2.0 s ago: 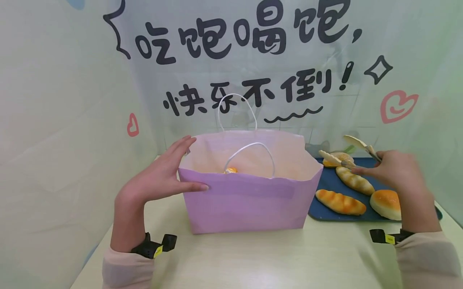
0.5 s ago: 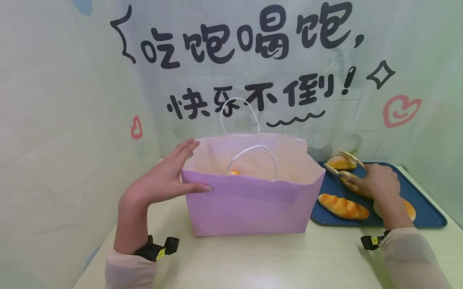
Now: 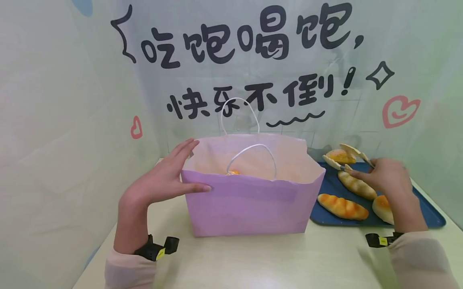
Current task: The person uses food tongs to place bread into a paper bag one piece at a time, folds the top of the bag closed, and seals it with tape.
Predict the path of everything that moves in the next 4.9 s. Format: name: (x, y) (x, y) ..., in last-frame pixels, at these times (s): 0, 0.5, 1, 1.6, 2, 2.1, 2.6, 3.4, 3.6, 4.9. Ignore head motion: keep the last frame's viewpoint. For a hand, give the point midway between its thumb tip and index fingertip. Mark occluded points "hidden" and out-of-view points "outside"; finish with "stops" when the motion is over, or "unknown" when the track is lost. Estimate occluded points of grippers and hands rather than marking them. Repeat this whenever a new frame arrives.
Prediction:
cream-tipped metal food tongs: (354, 164) (356, 148) (351, 137) (330, 145) (301, 155) (299, 156) (298, 160) (348, 147) (355, 146) (378, 183)
small sesame bun: (340, 157) (333, 137) (317, 116) (290, 120) (266, 136) (264, 137) (263, 177) hidden hidden hidden
right hand: (351, 176) (350, 160) (349, 147) (333, 158) (309, 169) (305, 170) (303, 172) (348, 156) (354, 153) (378, 186)

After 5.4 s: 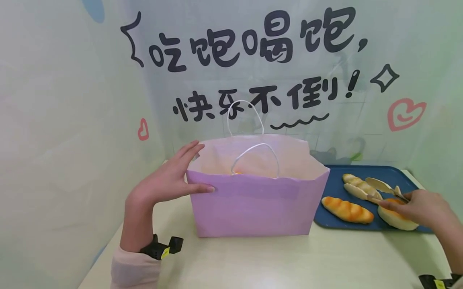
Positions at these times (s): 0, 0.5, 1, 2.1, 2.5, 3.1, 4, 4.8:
cream-tipped metal food tongs: (382, 194) (382, 194) (381, 171) (325, 150) (299, 154) (290, 159) (387, 158) (373, 204)
pale striped bread roll: (361, 186) (362, 186) (356, 159) (290, 125) (264, 133) hidden hidden hidden
right hand: (385, 204) (384, 205) (384, 178) (331, 158) (308, 162) (296, 167) (387, 168) (376, 204)

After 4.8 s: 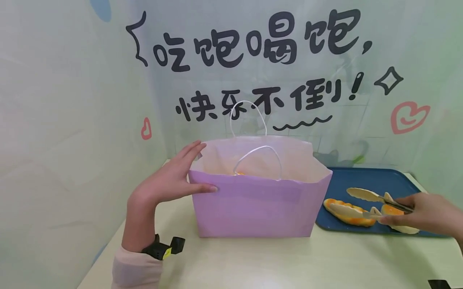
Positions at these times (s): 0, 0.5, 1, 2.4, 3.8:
cream-tipped metal food tongs: (376, 207) (377, 209) (378, 210) (333, 149) (295, 155)
orange striped bread roll: (349, 213) (349, 213) (351, 205) (299, 125) hidden

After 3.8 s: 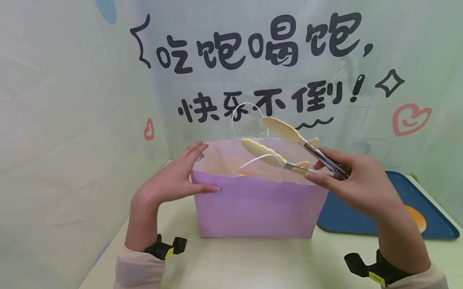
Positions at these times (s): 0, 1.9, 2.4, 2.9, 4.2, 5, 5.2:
cream-tipped metal food tongs: (297, 156) hidden hidden hidden (268, 155) (265, 152) (284, 144)
round golden-topped bun: (415, 218) (415, 218) hidden hidden (237, 155) (221, 182) (221, 182)

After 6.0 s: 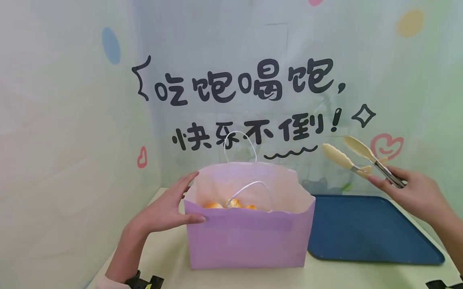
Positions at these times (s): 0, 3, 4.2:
cream-tipped metal food tongs: (367, 166) (418, 232) (418, 232)
left hand: (199, 191) (195, 213) unknown
right hand: (368, 171) (303, 235) unknown

